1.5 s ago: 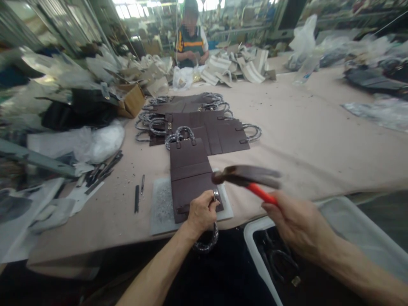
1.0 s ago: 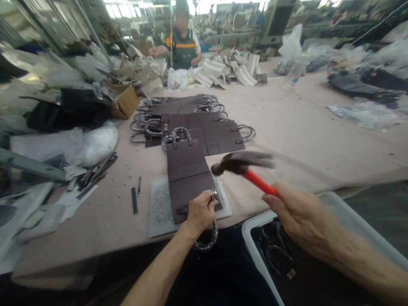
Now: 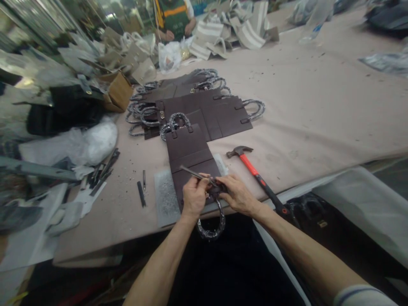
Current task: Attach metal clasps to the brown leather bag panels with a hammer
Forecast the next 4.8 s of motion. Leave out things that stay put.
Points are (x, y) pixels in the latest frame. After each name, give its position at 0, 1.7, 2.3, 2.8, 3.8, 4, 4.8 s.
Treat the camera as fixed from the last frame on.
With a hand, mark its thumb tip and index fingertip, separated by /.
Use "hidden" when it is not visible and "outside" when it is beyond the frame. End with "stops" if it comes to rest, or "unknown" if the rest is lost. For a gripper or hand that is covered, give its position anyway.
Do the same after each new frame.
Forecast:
two-pronged metal punch: (199, 176) (120, 204) stops
flat black chisel punch: (142, 194) (142, 194) (142, 194) (137, 187) (154, 192) (167, 189) (181, 200)
left hand: (205, 177)/(206, 177) (187, 206)/(192, 209) (176, 204)/(185, 201) (141, 193)/(140, 192) (158, 196)/(157, 189) (175, 193)/(170, 189) (187, 200)/(185, 197)
right hand: (220, 193)/(213, 180) (210, 192)/(205, 192) (220, 196)/(210, 194) (216, 195)/(205, 190) (219, 200)/(206, 193) (219, 200)/(206, 190) (220, 199)/(208, 189)

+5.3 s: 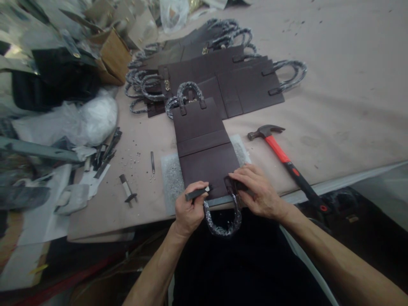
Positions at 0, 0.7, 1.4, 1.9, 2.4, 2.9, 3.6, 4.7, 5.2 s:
red and black claw hammer: (289, 165) (289, 165) (289, 165) (289, 165) (289, 165) (289, 165) (293, 175) (290, 175) (291, 171)
flat black chisel punch: (197, 193) (194, 193) (189, 184) (196, 184) (199, 180) (203, 182) (208, 185) stops
left hand: (204, 192)/(205, 188) (202, 192)/(201, 188) (200, 185)/(195, 180) (204, 185)/(202, 181) (206, 184)/(206, 181) (208, 185)/(209, 182) (210, 187)/(212, 183) stops
right hand: (241, 191)/(228, 177) (242, 190)/(228, 177) (242, 191)/(229, 177) (242, 190)/(229, 177) (242, 190)/(229, 178) (246, 189)/(235, 176) (280, 170)/(284, 174) (289, 191)/(305, 202) (250, 178)/(244, 167)

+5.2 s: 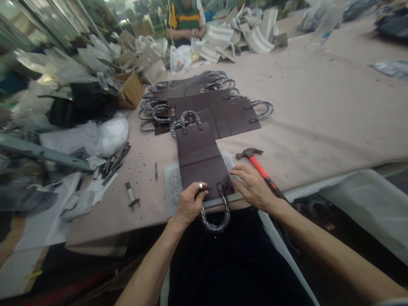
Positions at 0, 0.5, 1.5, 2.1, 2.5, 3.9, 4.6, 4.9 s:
red and black claw hammer: (266, 178) (266, 178) (266, 178) (266, 178) (266, 178) (259, 169) (250, 168) (260, 177)
flat black chisel punch: (202, 187) (199, 190) (200, 187) (204, 187) (206, 182) (208, 185) (208, 185) (200, 178)
left hand: (205, 190)/(207, 187) (202, 189)/(204, 186) (203, 187)/(205, 185) (207, 187)/(210, 185) (208, 186)/(211, 185) (209, 189)/(212, 186) (210, 189)/(213, 183) (203, 179)/(205, 180)
right hand: (235, 181)/(230, 173) (217, 191)/(215, 184) (217, 190)/(215, 184) (218, 190)/(215, 185) (226, 184)/(224, 178) (248, 182)/(256, 192) (237, 174)/(237, 166) (215, 190)/(211, 180)

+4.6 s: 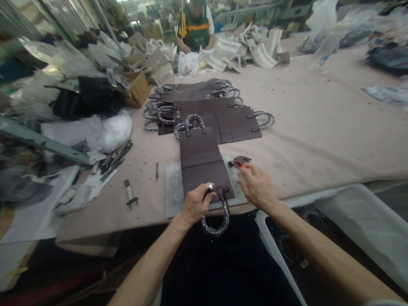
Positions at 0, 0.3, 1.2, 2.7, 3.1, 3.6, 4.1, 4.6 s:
red and black claw hammer: (251, 175) (260, 184) (260, 184) (260, 184) (260, 184) (260, 194) (246, 192) (255, 188)
flat black chisel punch: (210, 189) (203, 181) (147, 172) (143, 191) stops
thin round metal punch: (157, 172) (157, 172) (157, 172) (202, 186) (206, 187) stops
left hand: (212, 193)/(214, 187) (205, 182)/(207, 183) (160, 170)/(155, 174) (203, 186)/(205, 187) (206, 189)/(210, 190) stops
right hand: (238, 180)/(238, 172) (216, 194)/(213, 184) (217, 191)/(214, 183) (218, 194)/(213, 183) (220, 193)/(218, 183) (247, 185)/(248, 182) (243, 192)/(251, 200) unknown

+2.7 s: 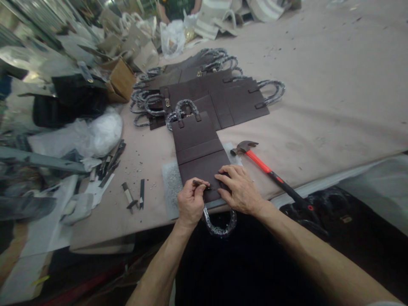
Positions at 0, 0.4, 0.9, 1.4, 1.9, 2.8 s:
red and black claw hammer: (270, 173) (270, 173) (271, 184) (252, 192) (263, 183) (278, 173)
thin round metal punch: (201, 183) (205, 184) (208, 186) (207, 189) (208, 185) (207, 185)
left hand: (202, 183)/(204, 183) (205, 186)/(210, 186) (209, 187)/(213, 187) (208, 188)/(212, 186) (209, 188)/(213, 187) (211, 186)/(213, 188)
right hand: (220, 189)/(214, 177) (223, 188)/(219, 177) (254, 175)/(256, 171) (247, 192)/(259, 200) unknown

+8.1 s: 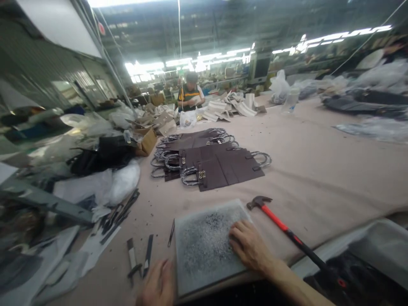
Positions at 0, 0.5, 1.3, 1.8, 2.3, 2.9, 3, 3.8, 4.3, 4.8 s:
brown leather bag panel with handles: (228, 170) (228, 170) (220, 172) (211, 210) (213, 209) (214, 207) (215, 207) (212, 210) stops
two-pronged metal punch: (133, 258) (133, 258) (133, 258) (133, 258) (133, 258) (127, 251) (130, 252) (176, 242) (186, 260) (190, 271)
right hand: (232, 241)/(230, 243) (234, 243)/(233, 243) (234, 235)/(233, 241) (234, 234)/(230, 226) (229, 244)/(225, 234) (228, 243)/(224, 231) (227, 248)/(223, 230) (230, 259)/(222, 231) stops

